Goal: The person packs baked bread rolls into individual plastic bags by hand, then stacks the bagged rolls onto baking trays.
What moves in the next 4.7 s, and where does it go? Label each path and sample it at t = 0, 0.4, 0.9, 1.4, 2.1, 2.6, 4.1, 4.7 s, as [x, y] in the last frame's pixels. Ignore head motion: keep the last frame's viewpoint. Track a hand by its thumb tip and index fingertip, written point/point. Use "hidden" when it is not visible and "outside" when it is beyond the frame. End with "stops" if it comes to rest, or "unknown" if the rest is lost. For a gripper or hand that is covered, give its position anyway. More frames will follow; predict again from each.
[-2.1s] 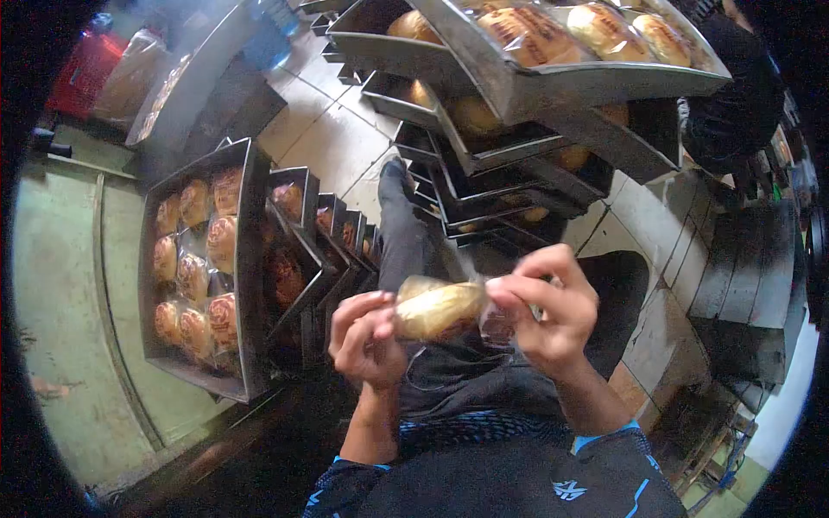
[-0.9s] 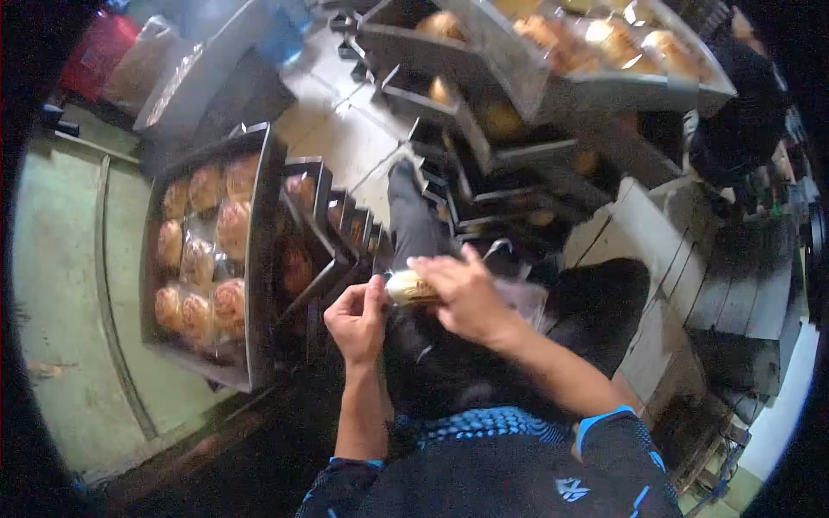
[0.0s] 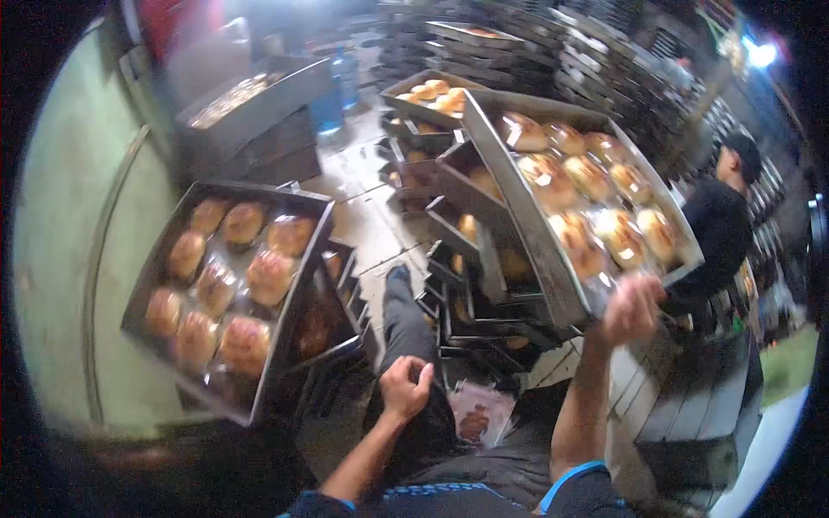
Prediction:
bagged bread roll: [576, 242] [468, 349] [233, 301] [248, 298] stops
metal baking tray of bagged rolls: [580, 201] [367, 268] [195, 285] [213, 271] stops
golden bread roll: hidden hidden [599, 254] [599, 254] [599, 254] [599, 254] [538, 370] [508, 350]
clear printed plastic bag: hidden hidden hidden [479, 405] [478, 413] [508, 393] [472, 310] [471, 355]
left hand: [429, 366]/[422, 369] [430, 371]/[422, 370] [424, 366]/[414, 365] [478, 404]/[485, 391] [496, 399]/[487, 396] [493, 380]/[497, 376] [492, 353]/[509, 296] [477, 335]/[486, 320]
right hand: [624, 289]/[615, 293] [571, 415]/[568, 387] [263, 311]/[288, 292] [496, 392]/[501, 384] [505, 408]/[506, 401] [576, 390]/[581, 384] [522, 424]/[527, 393] [496, 445]/[495, 437]

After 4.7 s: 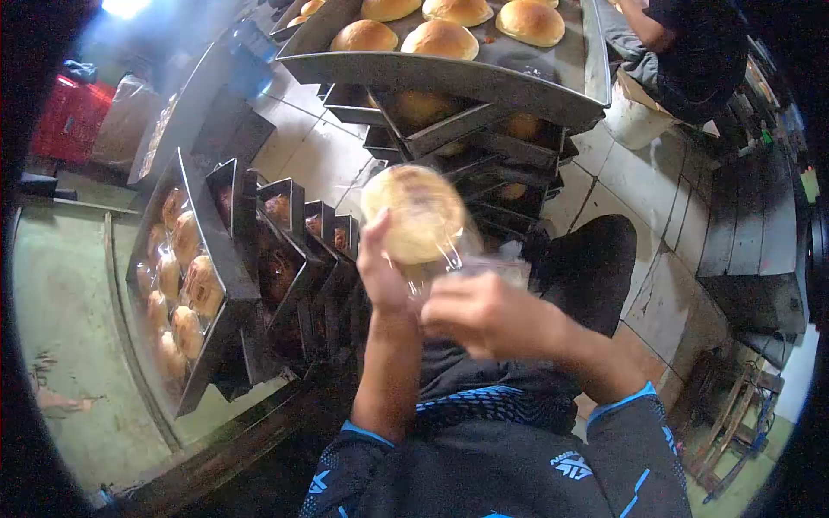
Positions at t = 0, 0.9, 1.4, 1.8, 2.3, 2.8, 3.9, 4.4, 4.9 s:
golden bread roll: [414, 214] [380, 240] [389, 248] [384, 281] [548, 47] [527, 56] stops
golden bread roll: [528, 22] [528, 22] [528, 22] [528, 22] [528, 22] [528, 22] [525, 21] outside [418, 245]
clear printed plastic bag: [418, 231] [388, 248] [396, 253] [388, 285] [547, 53] [530, 54] stops
clear printed plastic bag: hidden hidden hidden hidden hidden [490, 291] [444, 226] [428, 218] [363, 164]
left hand: [371, 211]/[395, 186] [354, 264]/[349, 257] [348, 263]/[354, 267] [344, 290]/[349, 295] [478, 251]/[456, 224] [487, 262]/[475, 269] [392, 208]/[400, 203] [372, 202]/[383, 202] [309, 262]/[367, 168]
right hand: [446, 341]/[437, 331] [420, 238]/[420, 236] [417, 220]/[429, 239] [407, 283]/[400, 260] outside/[572, 22] [498, 281]/[500, 266] [500, 4]/[521, 7] outside [452, 318]/[422, 278]

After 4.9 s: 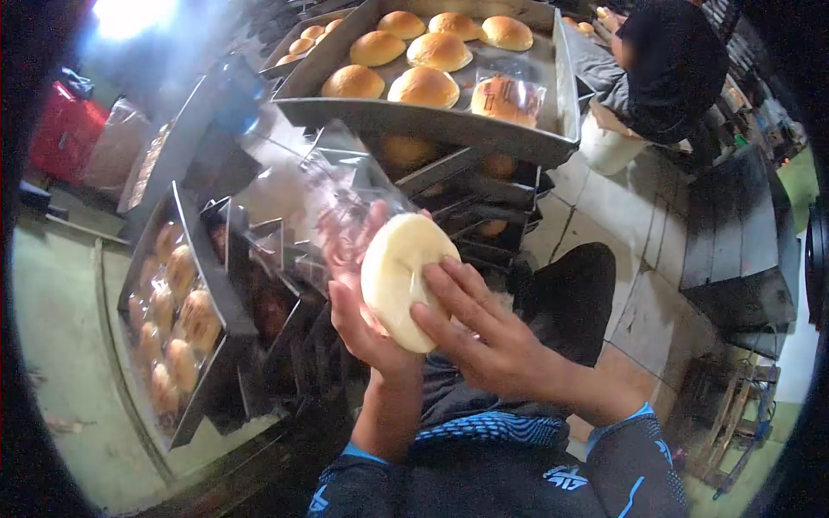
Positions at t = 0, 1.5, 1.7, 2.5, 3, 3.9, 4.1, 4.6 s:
golden bread roll: [411, 281] [426, 317] [395, 302] [410, 339] [428, 258] [511, 60] stops
clear printed plastic bag: [356, 207] [428, 308] [402, 307] [410, 341] [427, 264] [514, 59] stops
clear printed plastic bag: hidden hidden hidden hidden hidden [494, 291] [464, 255] [399, 248]
left hand: [317, 296]/[364, 212] [382, 299]/[385, 299] [345, 309]/[344, 301] [367, 354]/[368, 356] [330, 296]/[339, 292] [475, 297]/[473, 290] [426, 246]/[434, 249] [364, 250]/[374, 246]
right hand: [444, 345]/[416, 309] [438, 283]/[439, 277] [423, 279]/[423, 269] [437, 321]/[447, 332] [419, 226]/[423, 181] [524, 267]/[521, 257] [508, 253]/[505, 236] [374, 68]/[415, 71]

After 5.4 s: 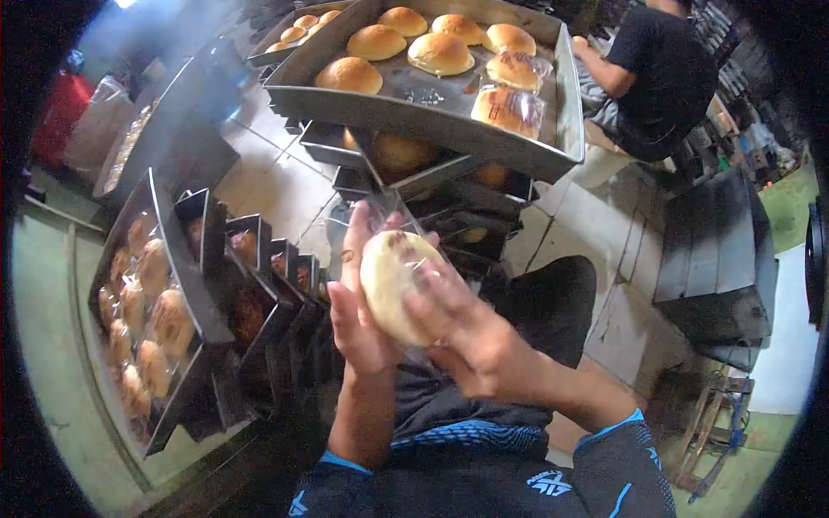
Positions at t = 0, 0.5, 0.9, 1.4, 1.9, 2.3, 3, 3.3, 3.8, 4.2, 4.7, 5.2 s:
golden bread roll: [404, 286] [374, 264] [366, 270] [376, 316] [362, 279] [375, 344] [442, 61] [435, 88] stops
golden bread roll: [348, 76] [348, 76] [348, 76] [348, 76] [348, 76] [348, 76] [348, 76] [348, 76] [348, 76] [349, 84] [417, 80] [397, 253]
clear printed plastic bag: [395, 259] [378, 279] [375, 286] [378, 323] [364, 283] [377, 345] [442, 67] [437, 87] stops
clear printed plastic bag: hidden hidden hidden hidden hidden hidden hidden [456, 324] [443, 254] [403, 267] [363, 255] [391, 257]
left hand: [320, 286]/[366, 206] [319, 272]/[359, 234] [328, 270]/[368, 244] [328, 325]/[323, 325] [317, 281]/[316, 283] [334, 366]/[337, 369] [445, 299]/[424, 274] [441, 309]/[439, 309] [401, 255]/[406, 252] [340, 250]/[349, 246] [307, 252]/[312, 247] [373, 281]/[357, 234]
right hand: [433, 345]/[410, 292] [446, 384]/[429, 367] [438, 319]/[436, 300] [421, 296]/[424, 283] [367, 239]/[380, 252] [415, 324]/[422, 329] [471, 51]/[480, 65] [455, 314]/[453, 307] [491, 257]/[490, 247] [309, 73]/[333, 66] [421, 64]/[413, 55] [415, 335]/[386, 286]

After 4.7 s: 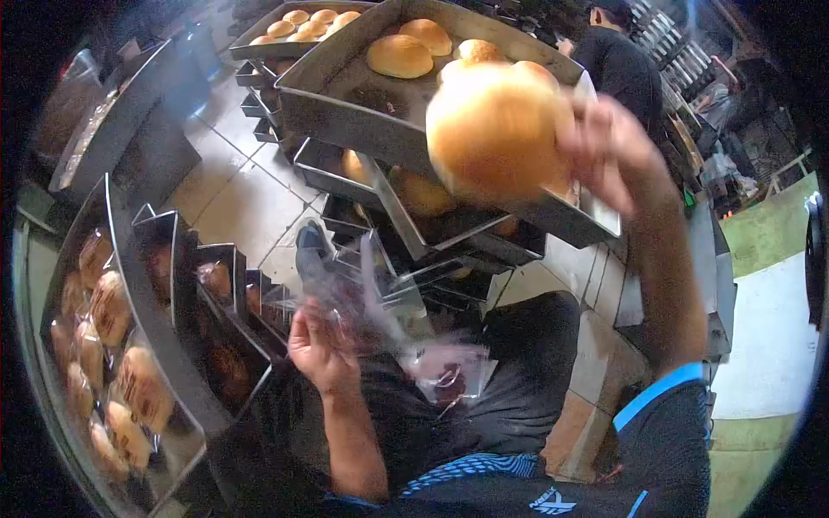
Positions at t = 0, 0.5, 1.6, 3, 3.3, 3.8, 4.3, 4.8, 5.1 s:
golden bread roll: [499, 132] [446, 328] [412, 323] [359, 323] [379, 394] [395, 335] [375, 86] stops
clear printed plastic bag: [356, 298] [407, 313] [398, 326] [358, 325] [375, 394] [388, 337] [377, 89] stops
clear printed plastic bag: hidden hidden hidden hidden hidden hidden [452, 359] [495, 337] [426, 302]
left hand: [313, 310]/[318, 302] [459, 381]/[410, 312] [392, 355]/[403, 311] [317, 333]/[323, 339] [350, 417]/[351, 419] [301, 361]/[310, 356] [442, 359]/[442, 353] [451, 340]/[452, 333] [381, 305]/[386, 310]
right hand: [562, 141]/[509, 104] [476, 417]/[469, 383] [452, 436]/[450, 427] [401, 278]/[408, 297] [415, 384]/[424, 396] [447, 371]/[436, 279] [448, 340]/[443, 331] [552, 320]/[553, 312] [597, 262]/[595, 248]

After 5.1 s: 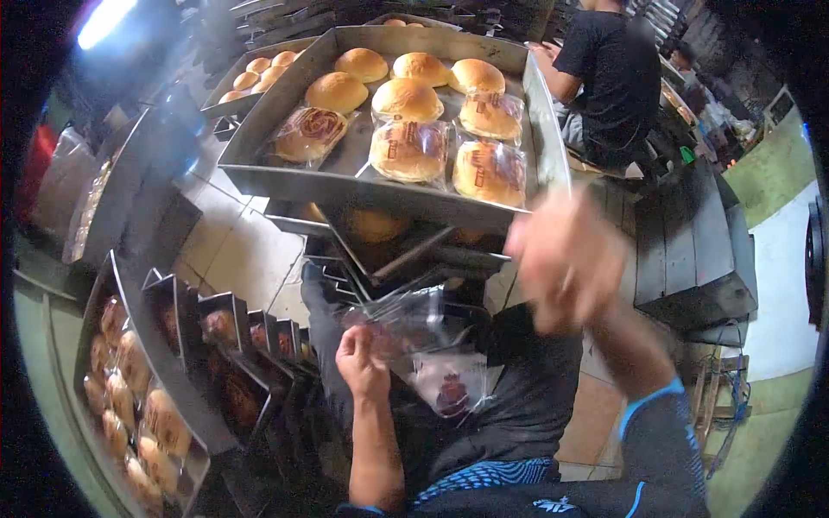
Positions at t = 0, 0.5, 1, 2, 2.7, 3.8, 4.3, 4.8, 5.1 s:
golden bread roll: [477, 78] [484, 71] [473, 320] [351, 352] [370, 393] [356, 390] [500, 74] stops
clear printed plastic bag: [402, 321] [405, 355] [397, 319] [350, 358] [372, 392] [355, 391] [497, 74] [503, 78] [503, 78]
clear printed plastic bag: hidden hidden hidden hidden hidden hidden hidden [455, 376] [461, 326]
left hand: [358, 330]/[366, 333] [333, 325]/[346, 323] [328, 337]/[334, 330] [317, 367]/[343, 328] [328, 420]/[319, 415] [319, 393]/[327, 396] [444, 362]/[423, 341] [451, 368]/[442, 366] [417, 335]/[422, 334]
right hand: [520, 265]/[513, 250] [456, 54]/[475, 62] [524, 351]/[499, 302] [482, 508]/[481, 508] [412, 384]/[407, 375] [373, 410]/[355, 381] [546, 67]/[541, 77] [466, 370]/[464, 361] [515, 324]/[517, 317]

